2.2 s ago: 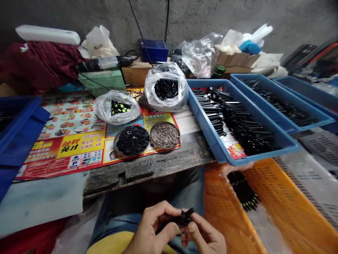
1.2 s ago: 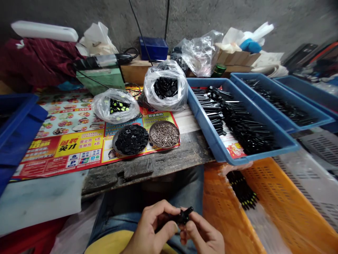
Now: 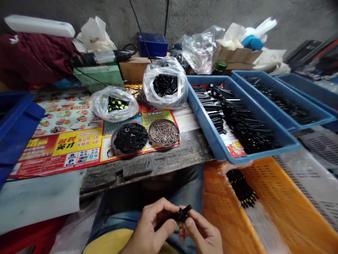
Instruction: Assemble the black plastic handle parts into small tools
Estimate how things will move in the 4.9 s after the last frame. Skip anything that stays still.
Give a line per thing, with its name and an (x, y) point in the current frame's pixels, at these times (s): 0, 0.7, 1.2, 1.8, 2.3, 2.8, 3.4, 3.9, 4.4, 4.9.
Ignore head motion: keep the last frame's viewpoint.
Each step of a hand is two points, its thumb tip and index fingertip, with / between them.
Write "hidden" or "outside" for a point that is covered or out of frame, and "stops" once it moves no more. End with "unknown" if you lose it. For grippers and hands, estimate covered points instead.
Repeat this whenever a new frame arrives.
right hand: (187, 219)/(180, 210) (186, 219)/(181, 216) (186, 218)/(181, 214) (187, 217)/(181, 213) (186, 217)/(182, 216) (186, 217)/(181, 217) (185, 217)/(179, 219) (186, 216)/(180, 224) stops

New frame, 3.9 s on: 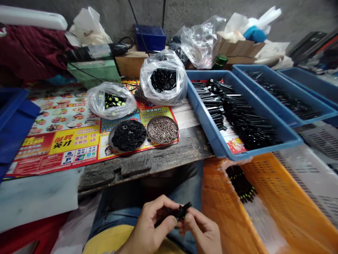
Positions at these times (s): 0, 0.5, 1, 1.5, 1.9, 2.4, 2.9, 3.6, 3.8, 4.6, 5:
right hand: (184, 213)/(179, 220) (185, 213)/(179, 220) (185, 212)/(179, 222) (185, 212)/(178, 226) (186, 212)/(179, 229) (187, 212)/(179, 228) (186, 212)/(178, 227) (186, 212)/(179, 222) (187, 213)/(179, 229) (184, 217)/(182, 206) (186, 216)/(185, 206)

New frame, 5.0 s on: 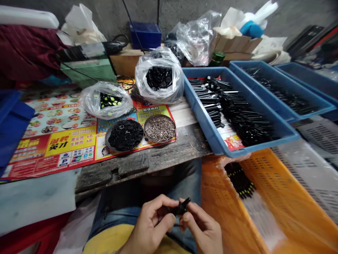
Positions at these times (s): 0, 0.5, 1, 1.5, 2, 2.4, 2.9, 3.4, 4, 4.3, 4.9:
left hand: (179, 216)/(180, 210) (178, 217)/(181, 212) (180, 217)/(180, 214) (179, 217)/(180, 212) (179, 217)/(181, 211) (179, 219)/(182, 216) (180, 219)/(183, 216) (180, 219)/(184, 217) (180, 219)/(182, 215) stops
right hand: (183, 214)/(183, 204) (182, 214)/(179, 207) (179, 216)/(178, 219) (182, 215)/(178, 209) (184, 215)/(180, 209) (183, 214)/(180, 220) (185, 212)/(180, 230) (186, 212)/(179, 232) (185, 211)/(178, 227) (186, 211)/(182, 205) (186, 211)/(182, 209)

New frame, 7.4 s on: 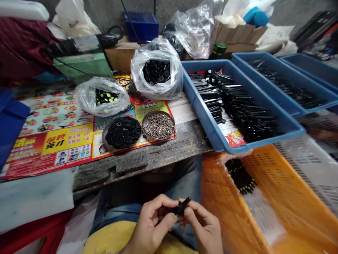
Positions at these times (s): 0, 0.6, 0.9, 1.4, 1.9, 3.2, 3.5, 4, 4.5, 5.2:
left hand: (179, 216)/(179, 212) (179, 215)/(179, 210) (180, 214)/(179, 209) (180, 214)/(180, 209) (179, 212)/(180, 208) (175, 209)/(182, 203) (177, 210)/(181, 201) (175, 212)/(181, 201) (174, 213)/(183, 203) (175, 211)/(182, 204)
right hand: (184, 208)/(178, 205) (185, 208)/(179, 206) (184, 208)/(178, 205) (184, 208)/(178, 207) (183, 209)/(178, 210) (182, 210)/(184, 201) (183, 209)/(184, 200) (185, 207)/(185, 198) (183, 208)/(183, 201) (183, 206)/(183, 198)

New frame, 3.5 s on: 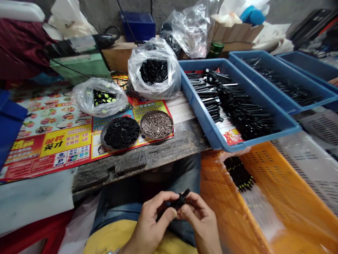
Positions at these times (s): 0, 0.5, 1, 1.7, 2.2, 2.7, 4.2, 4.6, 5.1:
right hand: (182, 207)/(183, 198) (184, 205)/(184, 196) (182, 206)/(182, 199) (182, 204)/(182, 196) (182, 206)/(182, 199) (184, 205)/(181, 204) (186, 199)/(180, 200) stops

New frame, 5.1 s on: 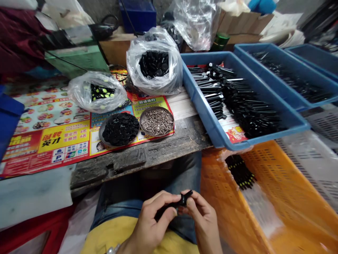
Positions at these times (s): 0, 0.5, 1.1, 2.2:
right hand: (187, 198)/(183, 194) (187, 199)/(181, 196) (187, 198)/(182, 194) (181, 209)/(180, 196)

